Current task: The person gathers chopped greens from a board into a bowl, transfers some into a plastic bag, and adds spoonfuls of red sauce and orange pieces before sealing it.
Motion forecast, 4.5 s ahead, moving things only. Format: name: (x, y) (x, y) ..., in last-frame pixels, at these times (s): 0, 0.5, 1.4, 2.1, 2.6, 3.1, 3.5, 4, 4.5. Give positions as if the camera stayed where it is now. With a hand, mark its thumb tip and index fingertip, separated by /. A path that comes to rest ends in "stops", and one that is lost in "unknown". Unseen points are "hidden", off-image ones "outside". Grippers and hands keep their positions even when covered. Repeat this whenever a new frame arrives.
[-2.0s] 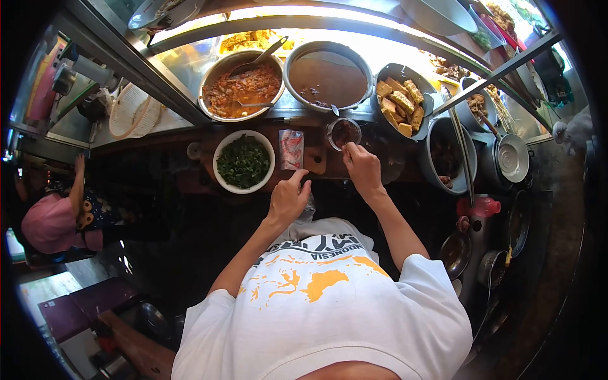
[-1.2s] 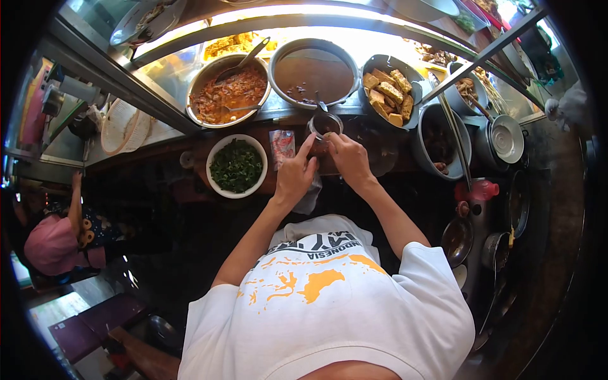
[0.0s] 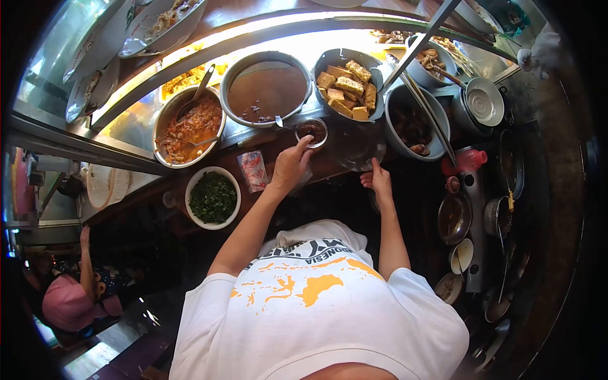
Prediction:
small clear plastic bag: (303, 175) (300, 183) (274, 137) (278, 82) hidden hidden hidden hidden hidden
left hand: (309, 150)/(310, 141) (294, 158)/(298, 135) (262, 140)/(245, 141) (233, 64)/(242, 53) unknown
right hand: (371, 160)/(365, 171) (303, 162)/(308, 162) (296, 142)/(307, 142) (310, 57)/(298, 61) unknown

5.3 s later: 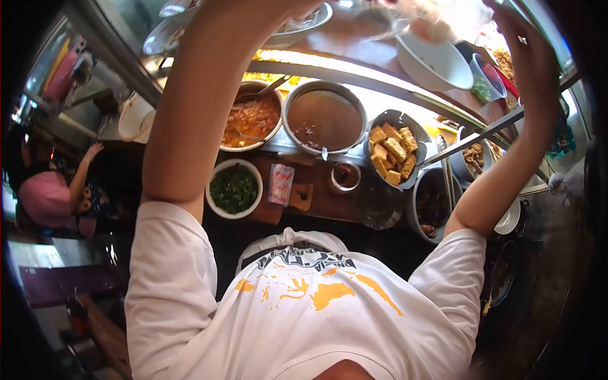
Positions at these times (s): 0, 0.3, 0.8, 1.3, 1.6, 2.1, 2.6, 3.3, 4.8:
small clear plastic bag: hidden (286, 216) (247, 244) (230, 229) (236, 223) (237, 224) (278, 227) (334, 204) (326, 197)
small metal sauce spoon: hidden hidden hidden hidden hidden hidden hidden (357, 173) (370, 192)
pinch of chopped greens: hidden hidden hidden (238, 184) (237, 203) (240, 223) (276, 225) hidden (323, 197)

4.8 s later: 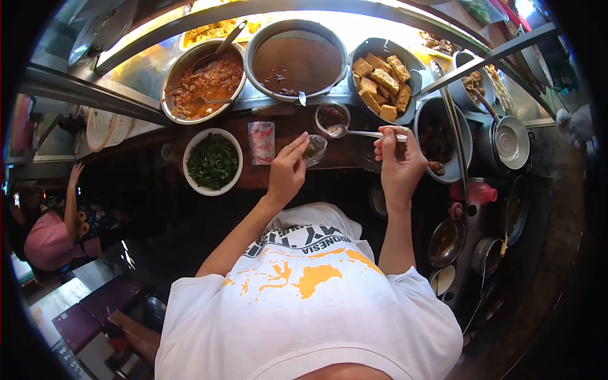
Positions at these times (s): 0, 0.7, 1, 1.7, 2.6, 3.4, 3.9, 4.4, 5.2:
small clear plastic bag: (313, 149) (114, 156) (89, 130) (107, 125) stops
small clear plastic bag: hidden hidden hidden hidden hidden (278, 164) (290, 180) (280, 185) (258, 201)
small metal sauce spoon: (365, 133) (353, 129) (341, 134) (351, 132) stops
left hand: (300, 159)/(310, 139) (99, 172)/(94, 150) (76, 136)/(73, 121) (242, 178)/(245, 169) (266, 169)/(264, 149) (272, 159)/(273, 150) (270, 166)/(265, 134) (266, 143)/(268, 160) (243, 113)/(251, 141)
right hand: (385, 130)/(379, 131) (338, 124)/(344, 109) (316, 145)/(317, 132) (275, 173)/(269, 167) (277, 168)/(273, 156) (288, 157)/(287, 154) (307, 140)/(306, 140) (282, 141)/(296, 153) (228, 162)/(250, 167)

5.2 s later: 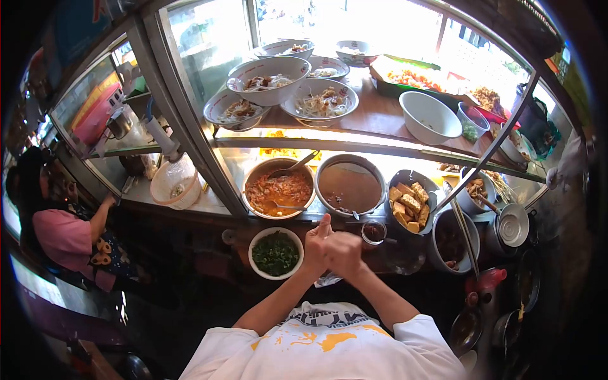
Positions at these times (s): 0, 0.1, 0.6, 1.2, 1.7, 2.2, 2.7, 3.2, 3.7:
small clear plastic bag: (328, 276) (333, 274) (331, 253) (330, 244) (348, 250) (373, 185) (434, 88) hidden hidden
left hand: (325, 216)/(327, 236) (326, 216)/(326, 237) (316, 204)/(319, 230) (317, 223)/(314, 222) (333, 227)/(335, 230) (359, 148)/(351, 150) (426, 39)/(429, 39) (402, 25)/(407, 29) (408, 34)/(405, 38)
right hand: (315, 244)/(328, 251) (325, 236)/(332, 242) (342, 210)/(340, 218) (338, 226)/(337, 224) (370, 228)/(365, 231) (424, 172)/(418, 156) (444, 61)/(431, 51) (433, 71)/(434, 69) (435, 82)/(433, 79)

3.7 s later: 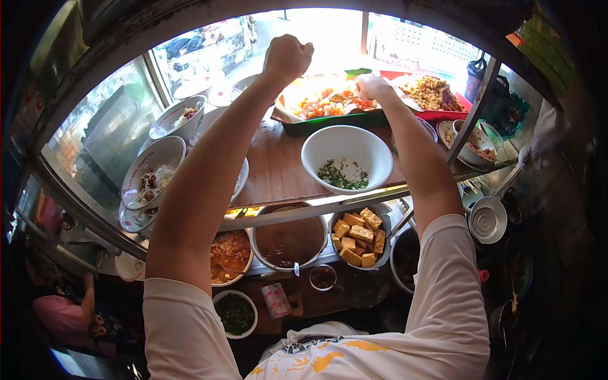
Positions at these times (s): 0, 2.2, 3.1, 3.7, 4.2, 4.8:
small clear plastic bag: hidden (306, 191) (236, 346) (238, 335) (238, 343) (292, 334)
pinch of chopped greens: hidden hidden hidden (226, 325) (234, 343) (287, 336)
left hand: (305, 54)/(303, 60) (276, 186)/(286, 181) (225, 351)/(229, 339) (230, 342)/(229, 328) (231, 347)/(230, 333) (279, 339)/(288, 327)
right hand: (363, 95)/(360, 91) (367, 94)/(358, 85) (234, 311)/(232, 307) (229, 322)/(228, 320) (235, 340)/(230, 337) (333, 293)/(340, 280)

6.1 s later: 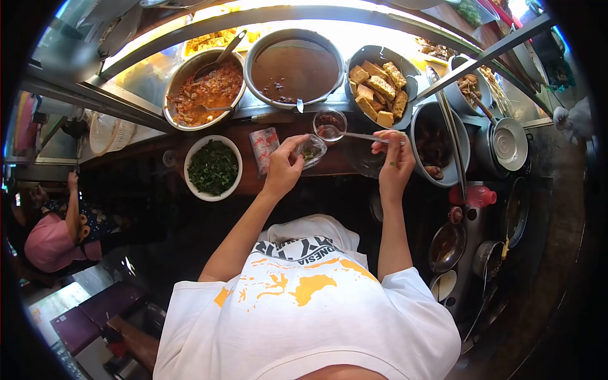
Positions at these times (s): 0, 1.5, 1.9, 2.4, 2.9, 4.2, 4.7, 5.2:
small clear plastic bag: (310, 150) (108, 123) (112, 127) stops
small clear plastic bag: hidden hidden hidden hidden hidden (283, 189) (254, 210) (243, 209)
red and white pack of plastic bags: (265, 150) (265, 150) (265, 150) (262, 149) (269, 156) (222, 177) hidden hidden
left hand: (299, 158)/(308, 136) (90, 134)/(87, 125) (257, 187)/(260, 173) (266, 166)/(266, 153) (271, 165)/(268, 156) (235, 179)/(242, 147) (231, 167)/(236, 174) (205, 147)/(221, 179)
right hand: (394, 134)/(382, 135) (284, 158)/(281, 154) (281, 174)/(281, 171) (286, 181)/(278, 169) (280, 169)/(276, 164) (297, 155)/(287, 148) (249, 166)/(250, 153) (245, 167)/(265, 174)

